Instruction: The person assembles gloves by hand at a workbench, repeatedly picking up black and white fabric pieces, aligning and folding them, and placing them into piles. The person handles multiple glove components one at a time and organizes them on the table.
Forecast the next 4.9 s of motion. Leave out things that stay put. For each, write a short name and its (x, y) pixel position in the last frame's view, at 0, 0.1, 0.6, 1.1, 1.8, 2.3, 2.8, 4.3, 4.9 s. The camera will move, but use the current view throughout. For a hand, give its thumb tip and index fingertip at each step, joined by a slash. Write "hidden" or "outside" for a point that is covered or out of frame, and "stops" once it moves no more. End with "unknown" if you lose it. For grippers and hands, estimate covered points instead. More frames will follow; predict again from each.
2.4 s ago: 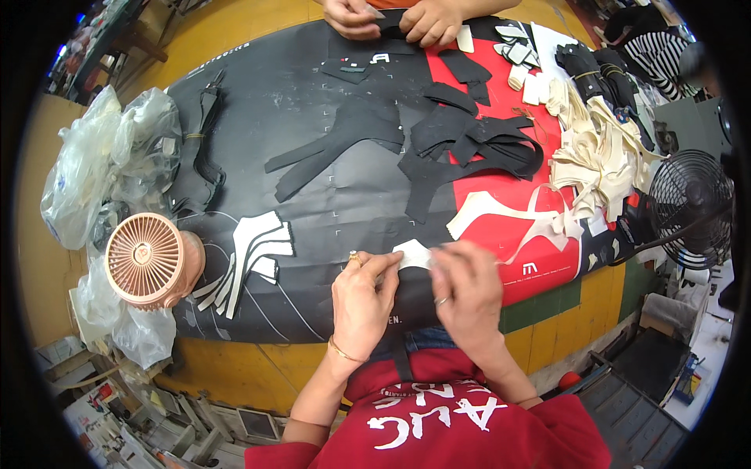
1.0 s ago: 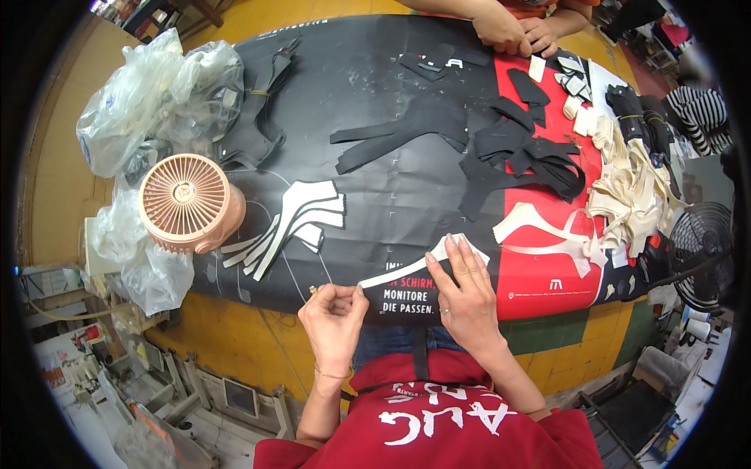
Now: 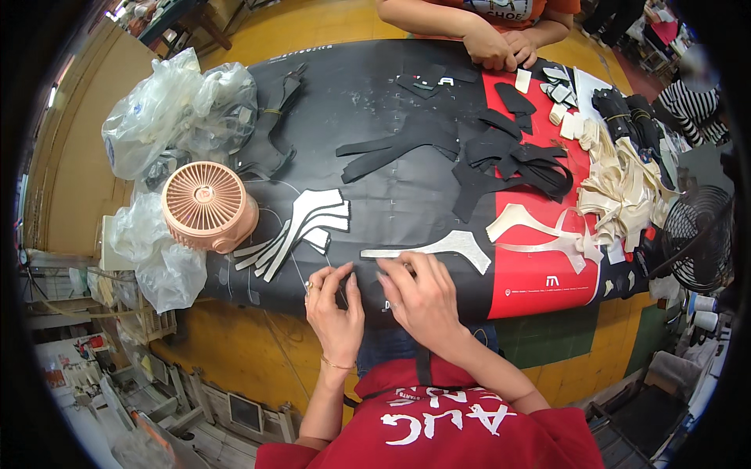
white Y-shaped fabric piece: (446, 245) (447, 244) (450, 243) (454, 240) (453, 241) (453, 241) (455, 242) (292, 190) (292, 190)
left hand: (353, 278)/(348, 266) (357, 276)/(354, 263) (363, 283)/(362, 260) (368, 283)/(362, 260) (369, 254)/(361, 260) (370, 252)/(362, 261) (362, 253)/(356, 257) (395, 249)/(393, 235) (428, 152)/(428, 127)
right hand: (385, 283)/(384, 260) (375, 263)/(374, 242) (377, 251)/(379, 243) (399, 261)/(396, 249) (413, 283)/(409, 252) unknown

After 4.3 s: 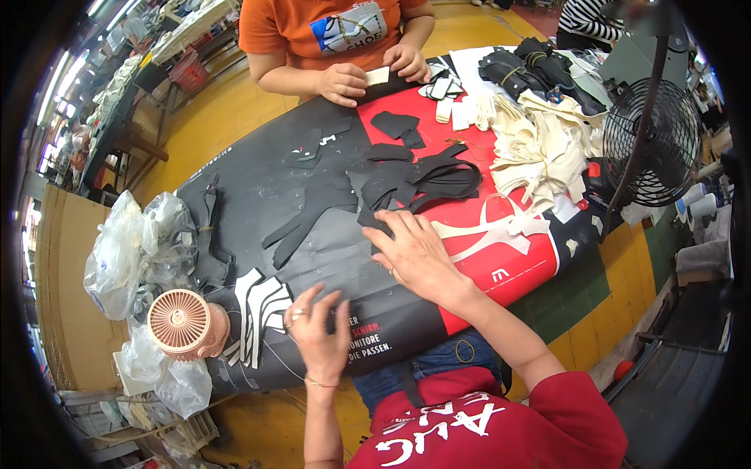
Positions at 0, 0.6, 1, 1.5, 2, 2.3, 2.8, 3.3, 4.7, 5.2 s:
black Y-shaped fabric piece: (322, 196) (335, 198) (329, 190) (330, 194) (332, 191) (287, 191) (392, 306) (387, 299) (372, 291) (372, 291)
white Y-shaped fabric piece: (499, 236) (499, 236) (499, 236) (499, 236) (499, 236) (499, 236) (499, 236) (493, 230) (388, 293) (387, 294)
left hand: (342, 307)/(334, 297) (339, 210)/(329, 188) (327, 200)/(323, 189) (338, 205)/(327, 189) (337, 208)/(320, 189) (294, 194)/(295, 206) (390, 323)/(374, 287) (403, 317)/(363, 277) (372, 316)/(367, 313) (369, 317)/(369, 302)
right hand: (375, 255)/(370, 228) (351, 199)/(354, 181) (334, 196)/(336, 177) (344, 194)/(336, 170) (348, 185)/(343, 157) (337, 200)/(329, 172) (431, 239)/(444, 231) (496, 256)/(511, 255) (405, 294)/(405, 285) (407, 295)/(407, 288)

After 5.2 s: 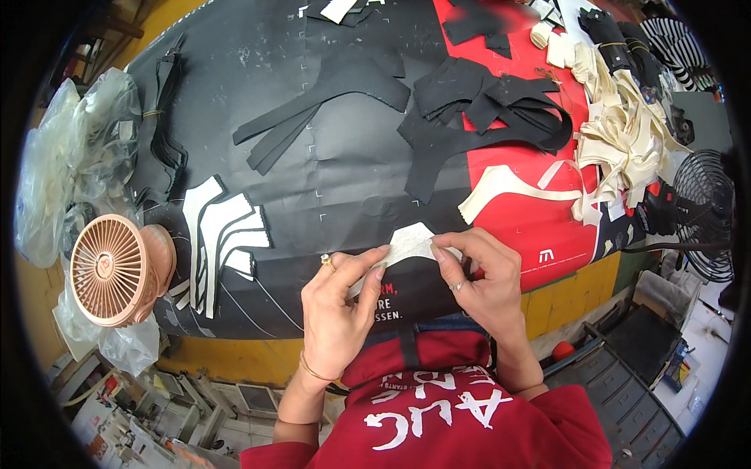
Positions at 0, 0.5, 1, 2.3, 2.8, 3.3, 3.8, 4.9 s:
left hand: (377, 270)/(381, 249) (376, 265)/(383, 238) (378, 271)/(395, 238) (349, 282)/(341, 256) (334, 268)/(330, 264) (337, 266)/(330, 263) (342, 267)/(331, 262) (305, 277)/(293, 274)
right hand: (437, 252)/(438, 241) (436, 252)/(437, 241) (434, 252)/(437, 236) (402, 293)/(395, 247) (387, 299)/(395, 241) (379, 300)/(383, 246) (365, 306)/(367, 255) (361, 308)/(355, 256)

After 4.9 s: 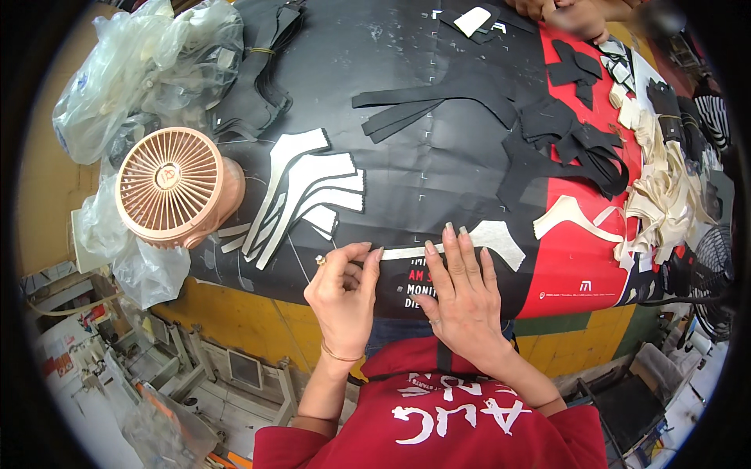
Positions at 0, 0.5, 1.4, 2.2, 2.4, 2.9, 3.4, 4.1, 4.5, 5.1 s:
black Y-shaped fabric piece: (472, 225) (472, 225) (378, 209) (304, 123) stops
white Y-shaped fabric piece: (482, 237) (482, 235) (373, 198) (296, 117) stops
black Y-shaped fabric piece: (464, 86) (464, 86) (464, 86) (464, 86) (454, 85) (498, 252) (466, 221) (483, 230) stops
white Y-shaped fabric piece: hidden hidden (628, 258) (628, 258) (628, 258) (628, 258) (634, 260) (517, 349) (522, 248) (510, 238)
left hand: (375, 252)/(365, 247) (340, 278)/(351, 253) (335, 224)/(330, 213) (429, 220)/(431, 200) (409, 230)/(412, 213) (453, 277)/(449, 229) (410, 246)/(415, 221) (487, 331)/(490, 310) (482, 258)/(485, 249) (475, 257)/(483, 246)
right hand: (416, 296)/(428, 245) (414, 295)/(428, 244) (565, 225)/(575, 212) (474, 107)/(489, 88) (462, 105)/(476, 96) (509, 268)/(523, 250) (612, 260)/(623, 254) (509, 348)/(508, 334) (515, 254)/(528, 237) (506, 257)/(512, 249)

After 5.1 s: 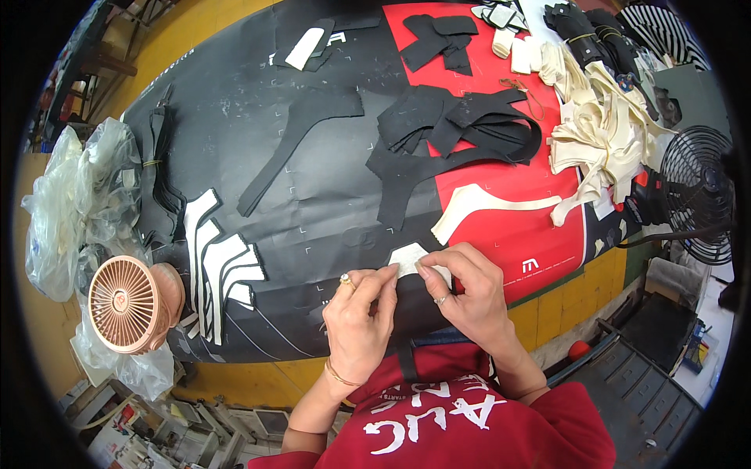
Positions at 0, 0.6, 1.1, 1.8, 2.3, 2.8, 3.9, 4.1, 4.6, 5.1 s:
white Y-shaped fabric piece: (407, 258) (406, 258) (413, 259) (394, 261) (391, 261) (392, 263) (398, 266) (398, 266) (404, 263) (402, 258)
left hand: (391, 280)/(393, 269) (390, 282)/(394, 263) (391, 281)/(398, 258) (362, 300)/(356, 276) (340, 293)/(335, 287) (343, 290)/(336, 286) (316, 304)/(306, 316) (317, 305)/(307, 318) (297, 309)/(288, 314) (350, 324)/(330, 298)
right hand: (423, 269)/(428, 259) (422, 267)/(426, 256) (445, 271)/(461, 236) (406, 303)/(397, 264) (396, 308)/(389, 268) (378, 319)/(360, 284) (378, 324)/(365, 281) (378, 325)/(364, 282) (387, 317)/(346, 295) (373, 321)/(335, 298)

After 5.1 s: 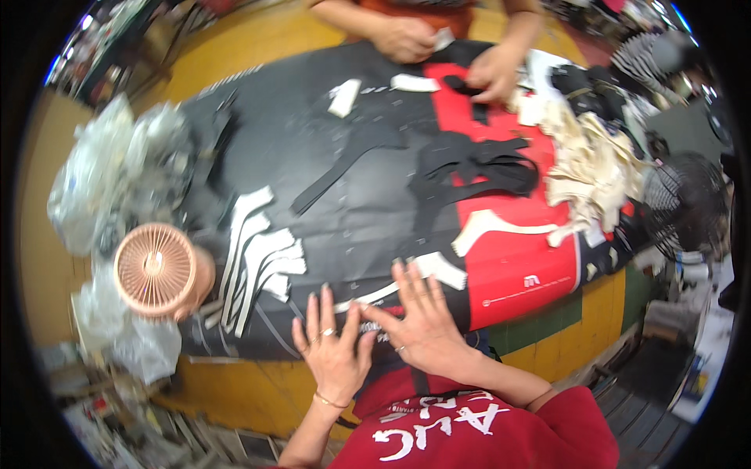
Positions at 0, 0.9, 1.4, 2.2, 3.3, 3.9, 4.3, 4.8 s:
black Y-shaped fabric piece: (421, 256) (327, 293) (269, 260) stops
white Y-shaped fabric piece: (426, 267) (325, 282) (263, 250) stops
black Y-shaped fabric piece: (366, 137) (366, 137) (353, 144) (422, 270) hidden hidden (404, 288) (404, 288)
small bunch of cream fabric pieces: hidden hidden hidden hidden (606, 172) (635, 120) (511, 214) (502, 218)
left hand: (369, 331)/(354, 305) (301, 300)/(295, 289) (341, 291)/(338, 274) (379, 297)/(384, 282) (584, 210)/(587, 169) (560, 188)/(561, 166) (501, 267)/(505, 239) (491, 255)/(492, 251)
right hand: (391, 329)/(362, 302) (389, 163)/(395, 137) (365, 137)/(370, 136) (467, 262)/(475, 255) (609, 154)/(613, 159) (620, 140)/(639, 126) (512, 252)/(516, 229) (520, 250)/(530, 232)

